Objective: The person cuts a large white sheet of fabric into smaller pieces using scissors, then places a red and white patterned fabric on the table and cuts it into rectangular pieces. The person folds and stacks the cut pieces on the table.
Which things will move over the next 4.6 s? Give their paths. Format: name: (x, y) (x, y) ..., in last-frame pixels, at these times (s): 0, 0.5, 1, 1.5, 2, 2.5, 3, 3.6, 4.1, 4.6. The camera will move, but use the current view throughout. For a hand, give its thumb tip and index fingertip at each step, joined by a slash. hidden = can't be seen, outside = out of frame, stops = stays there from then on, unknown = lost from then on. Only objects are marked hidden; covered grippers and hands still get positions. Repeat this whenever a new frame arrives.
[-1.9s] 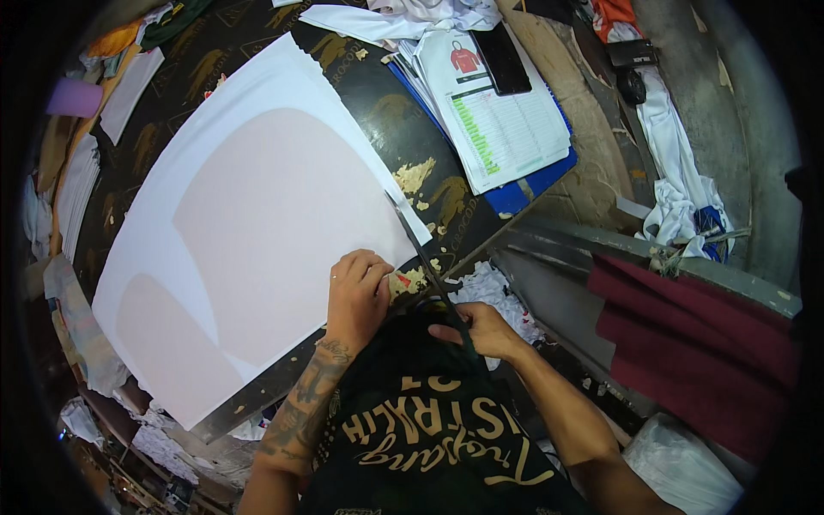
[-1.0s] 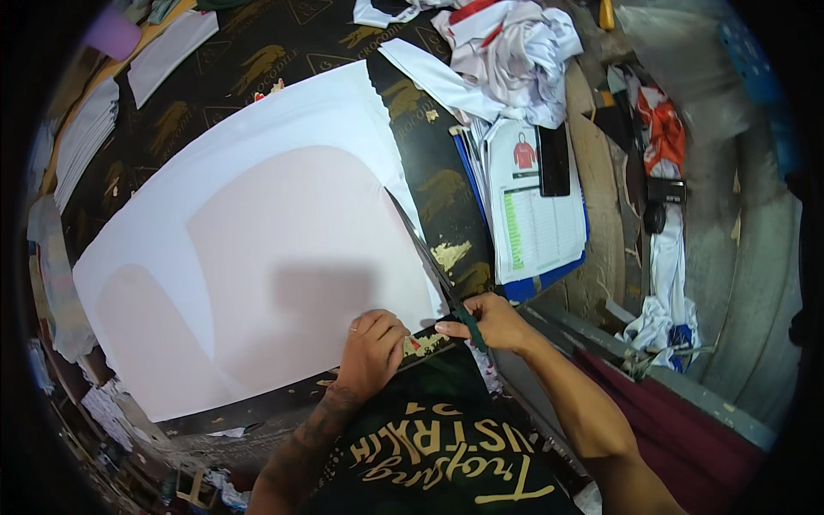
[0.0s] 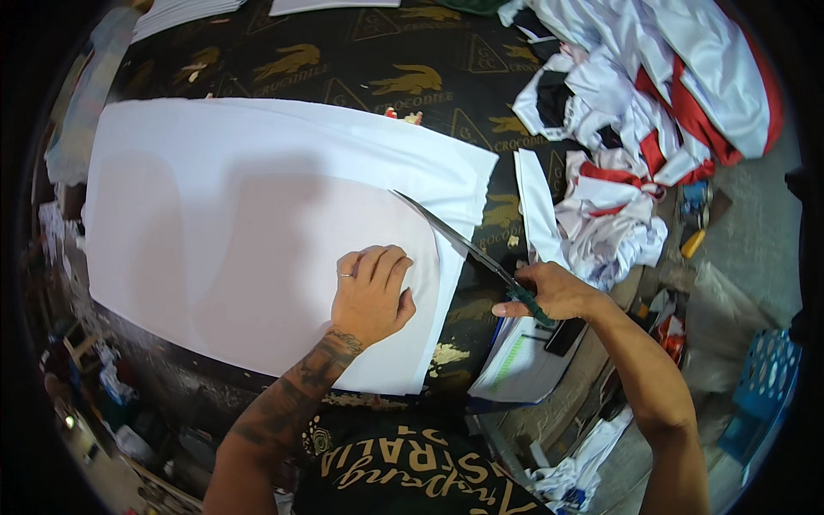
large green-handled scissors: (497, 270) (461, 209) (396, 178) (378, 173) (526, 319) (479, 397) (468, 398) (459, 393) (428, 382) (363, 375)
large white fabric sheet: (290, 139) (239, 149) (239, 147) (232, 140) (236, 149) (226, 162) (210, 226) (204, 255) (203, 251) (212, 194)
pale curved fabric panel: (328, 277) (316, 266) (314, 267) (319, 264) (322, 266) (320, 279) (323, 285) (325, 296) (323, 287) (325, 265)
left hand: (404, 293)/(407, 263) (411, 293)/(410, 264) (416, 296)/(417, 265) (420, 290)/(419, 257) (388, 375)/(405, 356) (381, 391)/(383, 388) (396, 387)/(399, 387) (397, 388)/(400, 386) (404, 388)/(408, 387) (415, 387)/(418, 386)
right hand: (498, 314)/(531, 303) (485, 254)/(513, 231) (422, 224)/(460, 190) (399, 215)/(445, 189) (540, 350)/(540, 366) (505, 433)/(523, 419) (493, 430)/(510, 410) (481, 426)/(494, 407) (449, 421)/(473, 401) (386, 416)/(418, 393)

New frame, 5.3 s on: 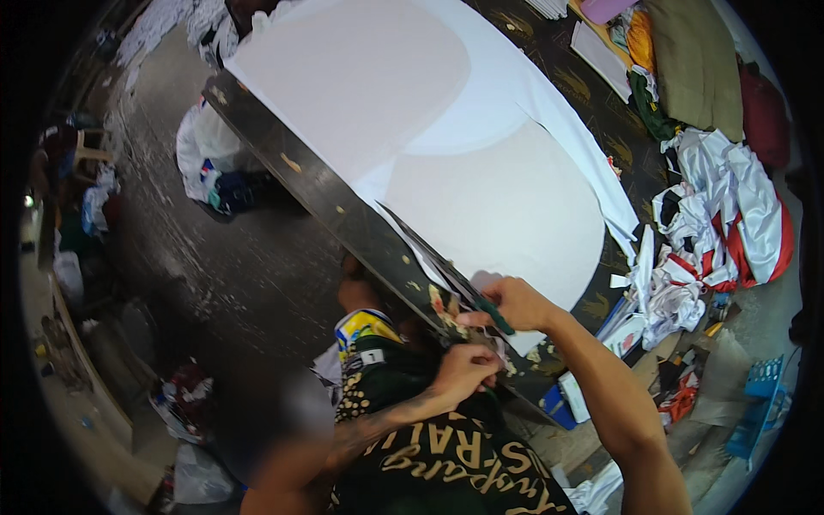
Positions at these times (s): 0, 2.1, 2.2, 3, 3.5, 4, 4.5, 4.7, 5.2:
large green-handled scissors: (461, 281) (321, 192) (324, 191) (332, 198) (387, 198) (448, 191) (487, 182) (417, 267) (292, 289)
large white fabric sheet: (509, 103) (492, 117) (494, 118) (491, 119) (486, 113) (485, 113) (494, 109) (499, 108) (502, 111)
pale curved fabric panel: (502, 219) (517, 227) stops
pale curved fabric panel: (360, 77) (372, 61) (374, 62) (380, 65) (371, 67) (358, 70) (358, 72) (365, 76) (365, 84)
left hand: (501, 364)/(501, 367) (380, 143)/(404, 123) (381, 143)/(404, 123) (381, 140)/(404, 123) (375, 145)/(400, 124) (366, 148)/(389, 130) (379, 149)/(402, 130) (373, 191)/(404, 179) (323, 158)/(338, 154)
right hand: (462, 323)/(488, 319) (284, 164)/(266, 185) (284, 164)/(266, 185) (288, 178)/(269, 205) (342, 183)/(318, 230) (413, 182)/(392, 224) (455, 186)/(435, 228) (379, 290)/(360, 329) (247, 320)/(261, 323)

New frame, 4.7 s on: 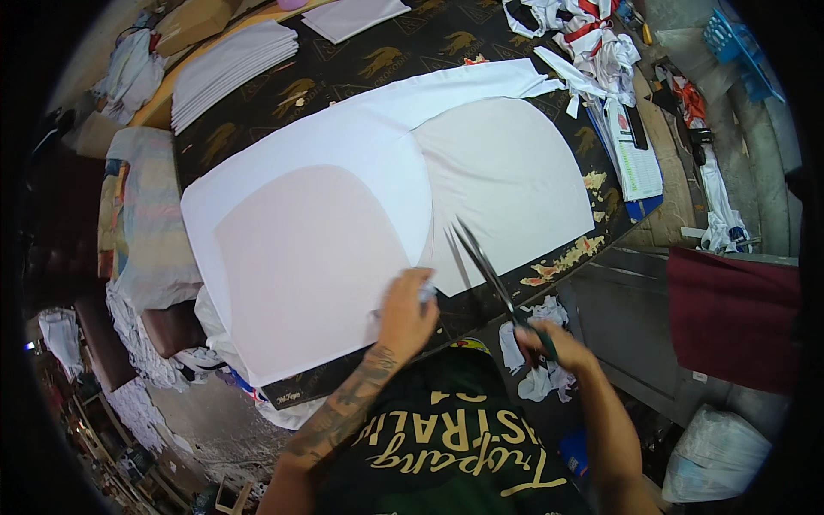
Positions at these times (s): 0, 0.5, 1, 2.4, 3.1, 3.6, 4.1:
large green-handled scissors: (502, 291) (469, 381) (433, 349) (434, 242) (421, 224) (402, 160) (341, 150)
left hand: (430, 301)/(430, 273) (384, 330)/(386, 317) (391, 330)/(397, 321) (367, 232)/(349, 208) (370, 237)/(352, 213) (377, 237)/(357, 215) (379, 232)/(361, 211)
right hand: (510, 329)/(527, 349) (482, 423)/(482, 411) (420, 390)/(436, 397) (446, 290)/(477, 295) (433, 265)/(464, 263) (427, 181)/(456, 158) (368, 162)/(387, 127)

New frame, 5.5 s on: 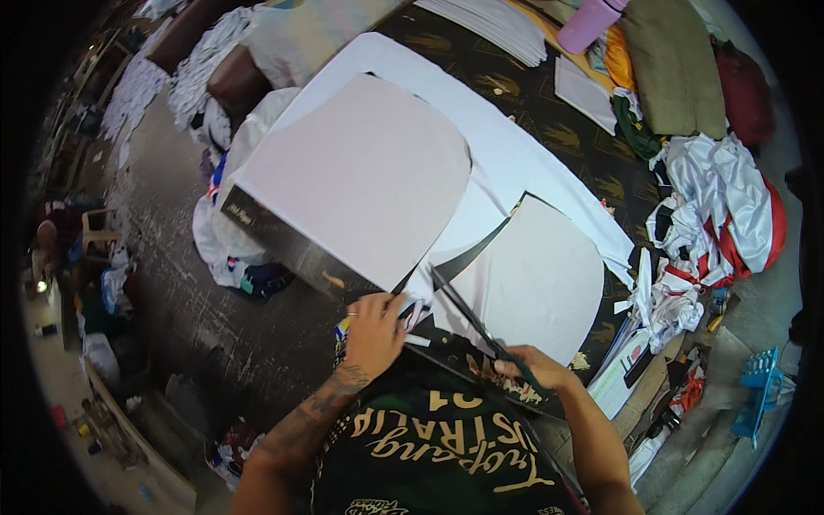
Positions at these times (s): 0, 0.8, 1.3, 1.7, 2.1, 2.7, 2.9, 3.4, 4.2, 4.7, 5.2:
large green-handled scissors: (479, 327) (459, 329) (452, 148) (462, 147) (489, 345) (468, 338) (462, 336) (438, 321) (355, 264) (296, 218) (405, 309)
large white fabric sheet: (509, 161) (489, 146) (486, 136) (495, 144) (506, 161) (504, 165) (506, 165) (511, 165) (509, 141) (510, 149) (510, 149)
pale curved fabric panel: (367, 174) (369, 181) (360, 181) (367, 200) (377, 197) (379, 195) (374, 195) (378, 198) (385, 197) (387, 181) (387, 181)
narrow white fabric strip: hidden hidden hidden hidden hidden hidden hidden (335, 258) (348, 260) (345, 249) (285, 400)
left hand: (403, 324)/(409, 297) (389, 285)/(392, 291) (389, 287)/(389, 294) (409, 308)/(410, 313) (407, 307)/(406, 314) (406, 304)/(408, 309) (405, 306)/(408, 311) (410, 312)/(415, 315) (424, 322)/(429, 328) (417, 317)/(422, 324) (316, 425)/(315, 423)
right hand: (496, 364)/(501, 372) (485, 366)/(494, 356) (471, 181)/(454, 211) (470, 169)/(459, 195) (515, 380)/(520, 371) (484, 374)/(491, 358) (479, 372)/(489, 358) (448, 358)/(473, 355) (350, 295)/(394, 296) (296, 252)/(343, 252) (398, 348)/(426, 355)

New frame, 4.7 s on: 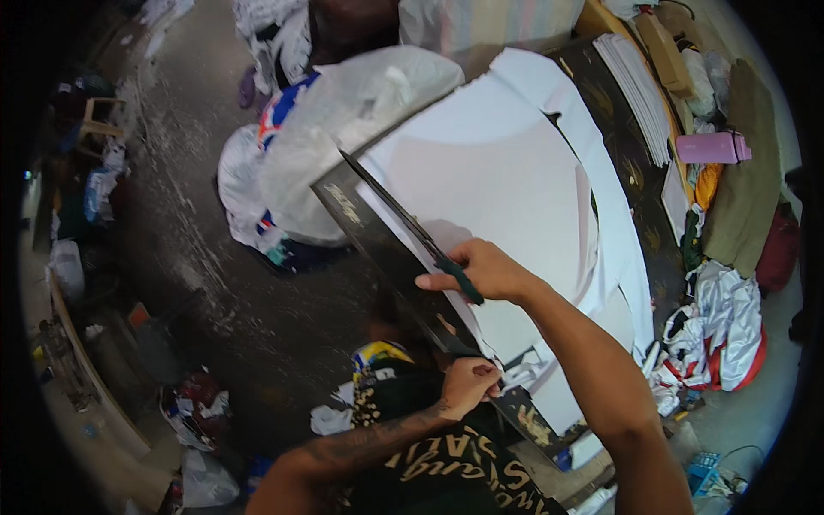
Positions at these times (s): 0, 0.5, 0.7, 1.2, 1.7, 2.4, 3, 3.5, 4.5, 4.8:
large green-handled scissors: (422, 237) (499, 364) (468, 377) (368, 289) (358, 266) (314, 192) (327, 155) (344, 167) (446, 172) (483, 164)
large white fabric sheet: (615, 219) (615, 219) (615, 219) (611, 231) (613, 237) (613, 245) (615, 254) (615, 254) (603, 226) (601, 225)
pale curved fabric panel: (496, 212) (496, 212) (496, 212) (500, 229) (502, 230) (505, 231) (504, 233) (506, 235) (522, 236) (522, 236)
narrow white fabric strip: (431, 268) (285, 388) hidden hidden hidden hidden hidden hidden hidden hidden
left hand: (496, 365)/(495, 371) (314, 419)/(313, 417) (287, 337)/(286, 335) (372, 176)/(360, 148) (368, 183)/(363, 154) (416, 137)/(426, 130) (408, 137)/(424, 129) (405, 133)/(423, 126) (405, 148)/(417, 137) (398, 152)/(412, 138)
right hand: (421, 286)/(466, 296) (485, 399)/(495, 402) (453, 411)/(464, 412) (339, 320)/(343, 336) (323, 284)/(331, 313) (264, 194)/(244, 206) (285, 131)/(265, 143) (286, 148)/(263, 171) (397, 168)/(366, 206) (435, 167)/(408, 207)

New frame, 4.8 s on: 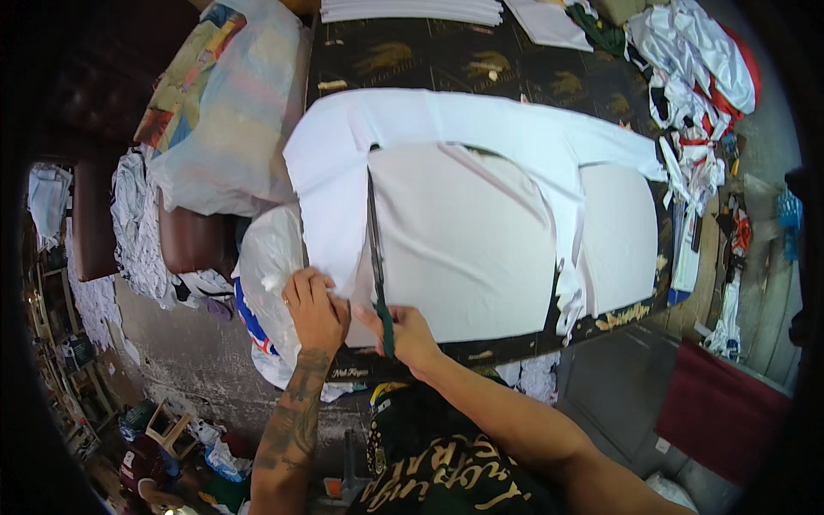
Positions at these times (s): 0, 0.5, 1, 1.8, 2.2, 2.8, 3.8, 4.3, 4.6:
large green-handled scissors: (377, 264) (388, 238) (658, 316) (695, 255) stops
large white fabric sheet: (515, 129) (510, 126) (535, 145) hidden hidden hidden hidden hidden hidden
pale curved fabric panel: (618, 238) (618, 238) (618, 238) (626, 242) (602, 196) (604, 232) (603, 197) outside outside
left hand: (334, 300)/(328, 286) (333, 292)/(324, 260) (534, 125)/(493, 95) (608, 256)/(600, 221) (600, 266)/(605, 235) (582, 324)/(580, 308) (534, 212)/(518, 205) outside (406, 146)/(386, 109)
right hand: (358, 306)/(377, 333) (378, 271)/(402, 306) (630, 332)/(621, 345) (680, 276)/(683, 277) (665, 270)/(670, 259) (639, 238)/(646, 230) (639, 180)/(645, 160) outside (546, 81)/(551, 69)

